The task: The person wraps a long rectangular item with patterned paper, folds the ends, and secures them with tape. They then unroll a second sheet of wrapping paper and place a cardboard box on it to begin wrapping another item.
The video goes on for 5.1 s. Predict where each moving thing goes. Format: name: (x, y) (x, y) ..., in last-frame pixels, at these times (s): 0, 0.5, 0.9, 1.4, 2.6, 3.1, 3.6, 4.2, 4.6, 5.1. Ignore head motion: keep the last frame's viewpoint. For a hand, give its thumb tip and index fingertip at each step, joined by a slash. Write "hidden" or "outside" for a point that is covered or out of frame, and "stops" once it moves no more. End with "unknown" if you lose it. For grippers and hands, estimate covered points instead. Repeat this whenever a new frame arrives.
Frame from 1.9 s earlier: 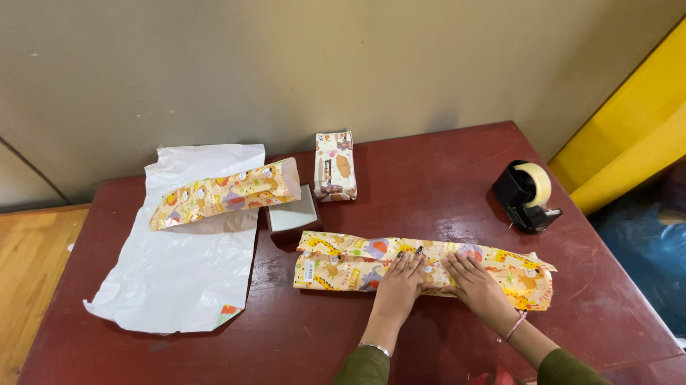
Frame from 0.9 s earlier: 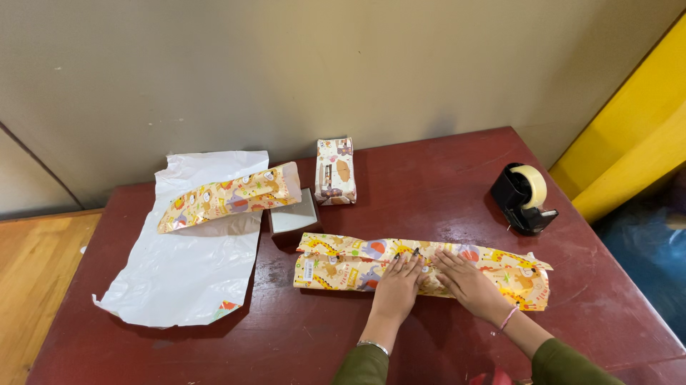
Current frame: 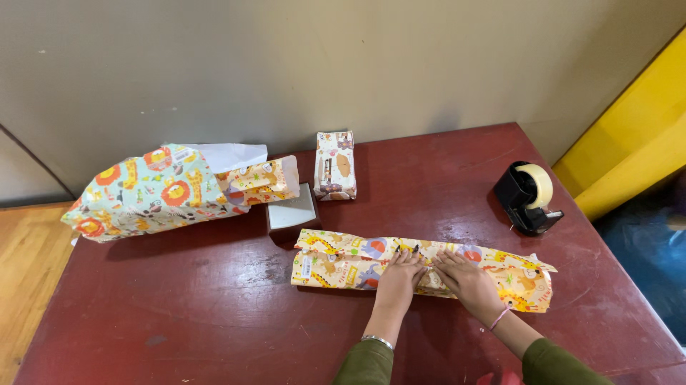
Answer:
left hand: (424, 268)/(423, 258) (426, 268)/(423, 258) (439, 260)/(436, 241) (437, 263)/(435, 240) (437, 262)/(435, 240) (437, 260)/(435, 240) (437, 263)/(435, 241) (391, 253)/(385, 238) (306, 238)/(302, 257) (310, 252)/(307, 251)
right hand: (438, 273)/(435, 260) (445, 274)/(439, 260) (450, 279)/(443, 263) (503, 281)/(515, 253) (534, 282)/(527, 287) (556, 270)/(535, 283) (531, 269)/(563, 259) (441, 296)/(439, 252) (449, 292)/(443, 249) (453, 287)/(442, 243)

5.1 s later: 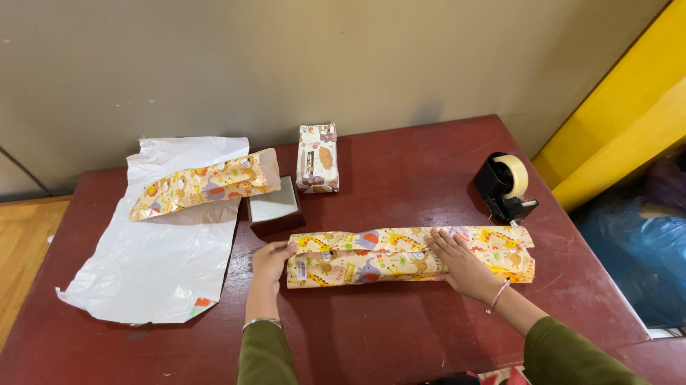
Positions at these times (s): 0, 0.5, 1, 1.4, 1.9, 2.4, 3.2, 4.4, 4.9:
left hand: (296, 245)/(293, 244) (292, 256)/(286, 263) (298, 254)/(295, 262) (303, 267)/(297, 274) (300, 269)/(288, 262) (298, 258)/(300, 268) (306, 274)/(291, 262) (406, 260)/(408, 245) (404, 260)/(407, 247)
right hand: (436, 277)/(425, 234) (435, 276)/(416, 244) (433, 277)/(414, 243) (439, 273)/(414, 241) (439, 270)/(415, 242) (446, 270)/(413, 243) (440, 274)/(415, 248) (431, 259)/(424, 241) (429, 264)/(427, 237)

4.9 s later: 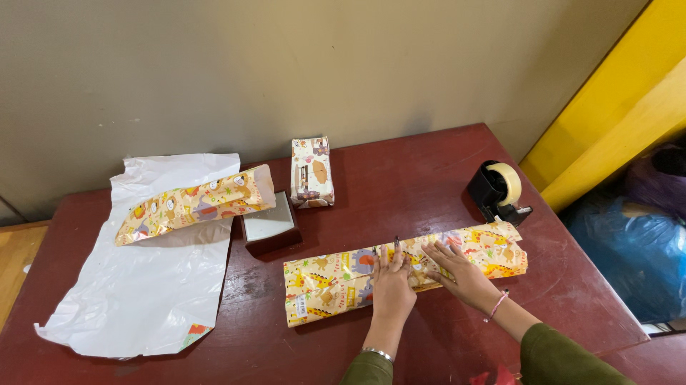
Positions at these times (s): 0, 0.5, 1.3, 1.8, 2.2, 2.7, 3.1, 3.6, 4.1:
long package in yellow animal-print paper: (405, 269) (406, 269) (409, 270) (409, 268) (411, 267) (413, 269) (417, 269) (416, 265) (410, 255)
left hand: (405, 273)/(407, 258) (407, 271)/(407, 257) (407, 274)/(407, 260) (405, 270)/(404, 257) (405, 269)/(405, 255) (407, 271)/(405, 259) (408, 271)/(407, 260) (412, 269)/(409, 258) (408, 256)/(403, 246)
right hand: (429, 275)/(426, 248) (429, 271)/(422, 255) (417, 267)/(411, 239) (435, 281)/(425, 254) (449, 279)/(429, 259) (453, 276)/(430, 259) (456, 275)/(433, 259) (450, 267)/(431, 253) (444, 255)/(426, 241)

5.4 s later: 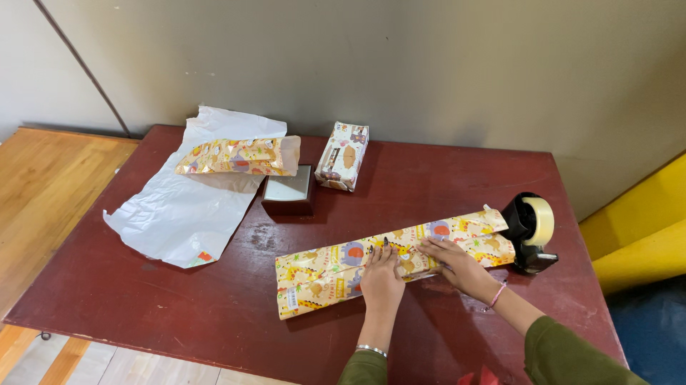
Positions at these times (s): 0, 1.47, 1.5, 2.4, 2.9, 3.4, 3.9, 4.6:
left hand: (395, 260)/(394, 250) (397, 271)/(392, 246) (397, 271)/(392, 246) (397, 272)/(393, 247) (396, 271)/(393, 247) (396, 271)/(393, 247) (407, 274)/(392, 247) (407, 273)/(392, 248)
right hand: (436, 268)/(419, 245) (431, 264)/(417, 242) (430, 265)/(417, 242) (430, 264)/(416, 242) (430, 264)/(416, 242) (430, 265)/(417, 242) (432, 271)/(426, 243) (535, 253)/(549, 257)

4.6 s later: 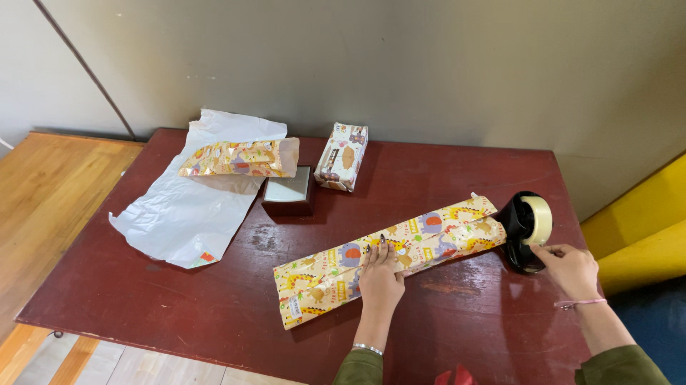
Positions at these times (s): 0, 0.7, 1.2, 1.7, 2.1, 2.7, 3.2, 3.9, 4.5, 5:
long package in yellow animal-print paper: (389, 258) (390, 255) (390, 250) (392, 247) (393, 244) (394, 241) (396, 243) (395, 242) stops
left hand: (405, 271)/(390, 245) (405, 267)/(389, 243) (402, 260)/(388, 236) stops
right hand: (534, 249)/(548, 253) (538, 242)/(538, 244) (529, 229)/(524, 239) (530, 231)/(521, 234) (528, 225)/(522, 232) (525, 230)/(526, 242) (535, 239)/(527, 241) (546, 233)/(541, 239) (546, 233)/(543, 240) (543, 233)/(532, 241)

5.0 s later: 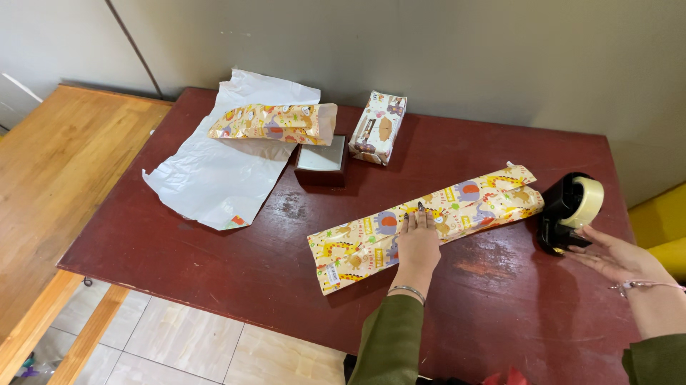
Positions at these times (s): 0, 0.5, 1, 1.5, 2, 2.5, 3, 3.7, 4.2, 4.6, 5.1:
right hand: (588, 225)/(574, 233) (590, 230)/(579, 234) (589, 233)/(579, 235) (594, 244)/(583, 245) (593, 248)/(580, 250) (592, 255)/(578, 256) (584, 255)/(573, 255) (572, 251)/(573, 258) (571, 252)/(579, 260) (569, 254)/(577, 262) (567, 254)/(572, 261)

